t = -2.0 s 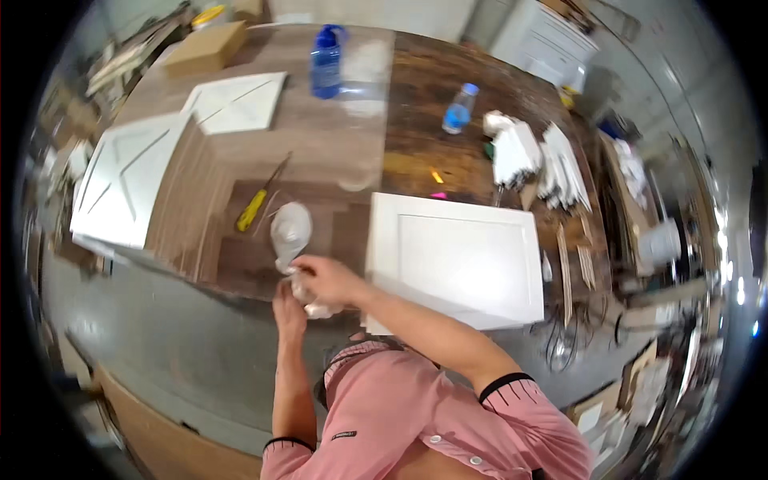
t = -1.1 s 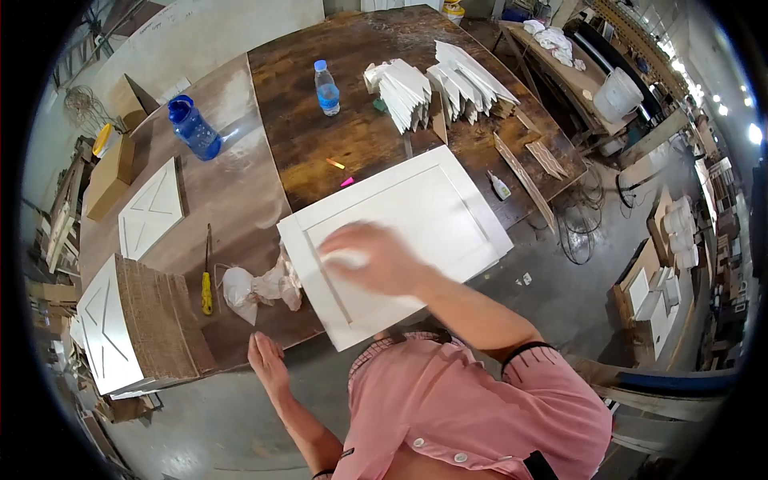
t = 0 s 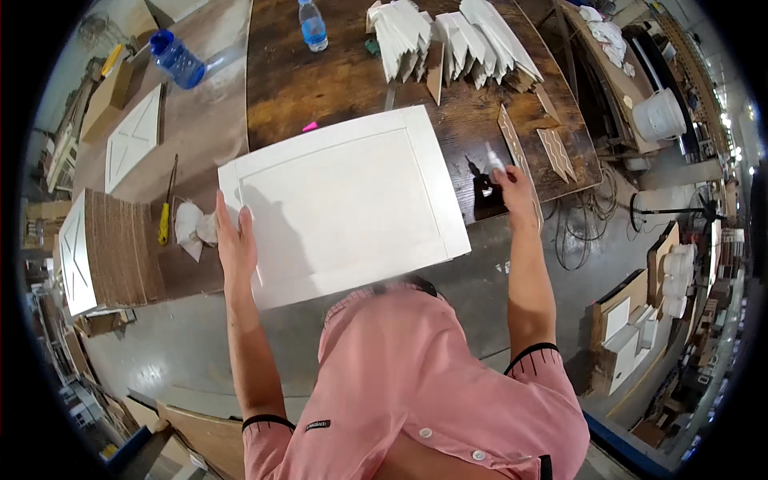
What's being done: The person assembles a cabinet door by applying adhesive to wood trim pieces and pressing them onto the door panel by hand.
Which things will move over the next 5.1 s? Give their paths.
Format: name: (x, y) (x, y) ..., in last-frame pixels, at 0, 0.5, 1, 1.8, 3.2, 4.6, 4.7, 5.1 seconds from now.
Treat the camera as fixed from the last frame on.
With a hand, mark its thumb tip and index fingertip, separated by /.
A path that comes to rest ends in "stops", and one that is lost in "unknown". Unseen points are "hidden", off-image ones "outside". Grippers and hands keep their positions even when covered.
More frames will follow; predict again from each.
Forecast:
small white glue bottle: (496, 166) (485, 206) (458, 225) (456, 226) (261, 168) (483, 171) (481, 170) (469, 151)
left hand: (245, 207)/(222, 190) (243, 209)/(221, 189) (241, 208)/(223, 192) (243, 206)/(225, 191) (243, 209)/(230, 192) (231, 212)/(220, 194) stops
right hand: (499, 171)/(503, 170) (491, 209)/(489, 194) (461, 224)/(459, 219) (461, 223)/(462, 220) (278, 155)/(287, 146) (486, 172)/(492, 166) (483, 173)/(489, 167) (467, 158)/(475, 149)

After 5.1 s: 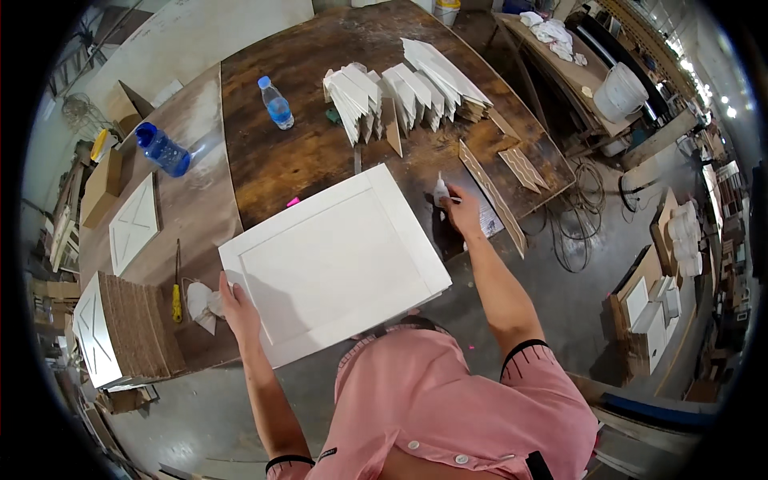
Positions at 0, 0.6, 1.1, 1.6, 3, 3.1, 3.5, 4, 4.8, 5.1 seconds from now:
long white wood trim strip: (493, 197) (493, 197) (503, 200) (476, 245) (327, 266) stops
left hand: (234, 284)/(223, 271) (238, 285)/(225, 272) (229, 290)/(214, 275) (391, 277)/(379, 229) (317, 278)/(311, 252) (317, 277)/(311, 252) (316, 276)/(309, 250) (320, 276)/(310, 249) (324, 275)/(316, 249) (325, 274)/(317, 249)
right hand: (444, 198)/(449, 187) (463, 196)/(471, 181) (505, 204)/(505, 200) (399, 270)/(396, 224) (379, 288)/(375, 266) (378, 288)/(374, 265) (374, 286)/(372, 263) stops

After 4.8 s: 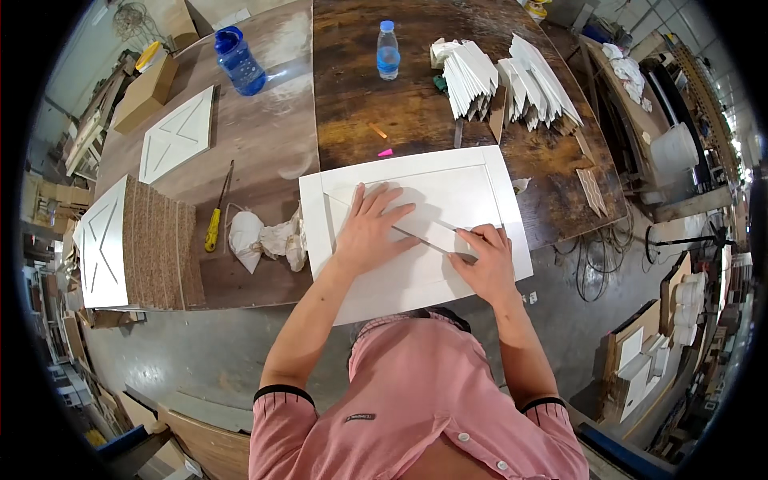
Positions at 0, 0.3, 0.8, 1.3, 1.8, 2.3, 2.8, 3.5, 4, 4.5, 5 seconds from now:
right hand: (455, 258)/(462, 233) (456, 258)/(463, 233) (517, 254)/(526, 236) (508, 258)/(520, 236) (509, 259)/(519, 234) stops

